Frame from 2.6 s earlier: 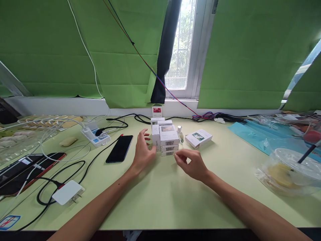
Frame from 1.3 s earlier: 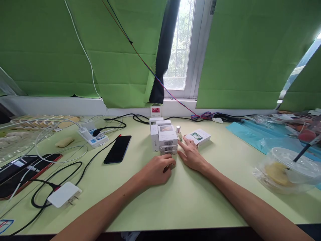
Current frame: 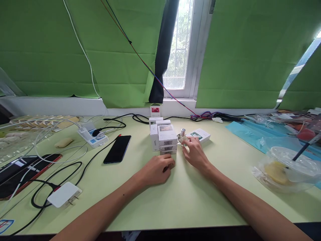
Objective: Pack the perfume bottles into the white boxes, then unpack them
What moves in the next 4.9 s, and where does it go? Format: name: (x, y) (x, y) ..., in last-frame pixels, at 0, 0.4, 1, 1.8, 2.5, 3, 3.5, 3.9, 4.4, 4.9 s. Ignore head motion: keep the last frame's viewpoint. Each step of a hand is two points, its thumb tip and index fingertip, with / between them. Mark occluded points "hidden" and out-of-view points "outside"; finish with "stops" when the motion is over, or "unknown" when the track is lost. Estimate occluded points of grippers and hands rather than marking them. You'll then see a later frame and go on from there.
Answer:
round glass perfume bottle: (182, 139) (183, 141) (184, 144) (184, 148) (176, 153) (173, 154) stops
left hand: (166, 168)/(171, 171) (167, 168)/(172, 171) (166, 168)/(171, 171) (166, 168)/(171, 172) (166, 159)/(173, 149) (168, 156)/(174, 145) (168, 155)/(174, 146) (166, 153)/(172, 146) (163, 152)/(170, 147) (166, 154)/(172, 145)
right hand: (184, 147)/(180, 145) (184, 145)/(187, 151) (180, 146)/(189, 153) (184, 142)/(190, 154) (176, 148)/(189, 156) (174, 156)/(183, 160) (173, 158)/(181, 162) (175, 153)/(181, 160) (187, 143)/(186, 146) (190, 146)/(189, 135)

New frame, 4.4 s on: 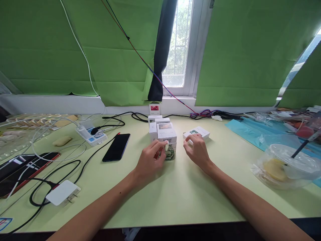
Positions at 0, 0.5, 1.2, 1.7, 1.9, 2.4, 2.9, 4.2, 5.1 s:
white perfume box with green picture: (197, 135) (197, 135) (197, 135) (197, 135) (197, 135) (197, 135) (197, 135) (194, 137) (192, 140)
left hand: (162, 150)/(169, 146) (165, 152)/(171, 143) (164, 152)/(171, 145) (164, 151)/(170, 145) (165, 152)/(171, 143) (166, 154)/(173, 143) (168, 157)/(174, 144) (168, 156)/(169, 146) (169, 155)/(164, 152)
right hand: (186, 141)/(185, 144) (189, 144)/(188, 134) (190, 143)/(190, 134) (189, 143)/(190, 134) (189, 143)/(189, 134) (190, 142)/(191, 133) (191, 142)/(191, 132) (194, 133)/(192, 139) (195, 131)/(193, 133)

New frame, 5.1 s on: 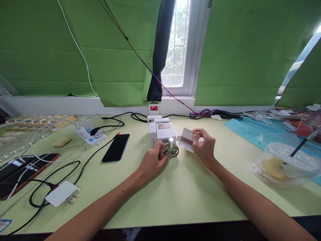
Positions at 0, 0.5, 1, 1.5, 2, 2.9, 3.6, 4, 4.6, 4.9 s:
white perfume box with green picture: (191, 140) (194, 140) (193, 144) (196, 157) (185, 164) (185, 166) (184, 168) (186, 169) stops
left hand: (168, 155)/(164, 152) (168, 155)/(161, 157) (168, 155)/(161, 158) (168, 155)/(162, 158) (166, 151)/(166, 151) (170, 166)/(176, 162) (179, 175)/(180, 153) (181, 177)/(182, 150) (184, 179)/(185, 154) (186, 184)/(183, 165)
right hand: (195, 131)/(193, 133) (200, 128)/(198, 132) (194, 128)/(193, 132) (193, 130)/(194, 133) (186, 135)/(184, 139) (181, 140)/(179, 144) (184, 138)/(180, 145) (183, 137)/(179, 147) (190, 132)/(182, 146) (194, 132)/(185, 147)

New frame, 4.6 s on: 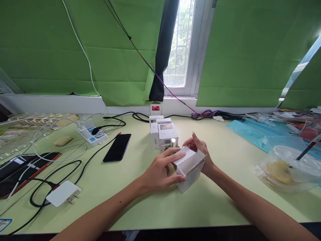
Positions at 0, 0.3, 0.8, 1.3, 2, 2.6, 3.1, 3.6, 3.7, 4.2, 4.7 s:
white perfume box with green picture: (190, 171) (188, 172) (187, 173) (187, 174) (183, 173) stops
left hand: (187, 181)/(187, 155) (188, 186)/(185, 166) (192, 192)/(188, 162) (194, 196)/(189, 157) (190, 194)/(188, 156) (189, 191)/(187, 150) (190, 194)/(188, 153) (190, 197)/(188, 155) stops
right hand: (193, 133)/(185, 147) (197, 133)/(188, 148) (200, 134)/(189, 148) (201, 133)/(189, 147) (192, 136)/(185, 149) (181, 142)/(181, 148) (177, 146)/(178, 147) (178, 147)/(179, 147) (178, 149)/(179, 148) (177, 149)/(178, 148) (176, 149)/(179, 149)

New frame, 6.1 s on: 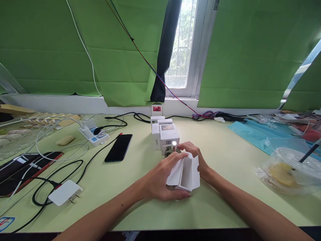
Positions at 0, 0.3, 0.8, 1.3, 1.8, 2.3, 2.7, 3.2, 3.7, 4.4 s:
round glass perfume bottle: (173, 149) (175, 147) (182, 146) (187, 148) (188, 148) (187, 148) (188, 149) (188, 149) (186, 153) (182, 159)
white perfume box with green picture: (184, 176) (181, 174) (175, 166) (173, 162) (172, 160) (172, 162) (171, 165) stops
left hand: (190, 199)/(189, 156) (187, 193)/(187, 155) (184, 179)/(181, 150) (182, 171)/(177, 148) (180, 167)/(174, 147) (181, 169)/(176, 149) (180, 175)/(176, 157) (177, 176)/(176, 161) (178, 177)/(177, 159) (179, 176)/(179, 157)
right hand: (179, 155)/(175, 152) (182, 159)/(177, 152) (188, 155)/(181, 149) (187, 153)/(184, 145) (188, 148)/(188, 142) (185, 145)/(188, 142) (188, 144)/(188, 139) (189, 144)/(188, 138) (187, 147)/(189, 144) (181, 151)/(184, 150)

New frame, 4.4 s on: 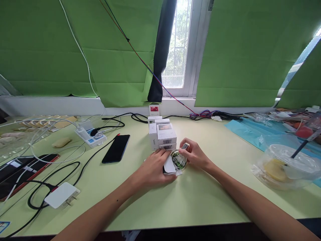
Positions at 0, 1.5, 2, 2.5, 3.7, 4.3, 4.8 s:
right hand: (178, 151)/(182, 150) (175, 150)/(178, 152) (174, 150)/(178, 153) (174, 150)/(179, 154) (174, 150)/(181, 156) stops

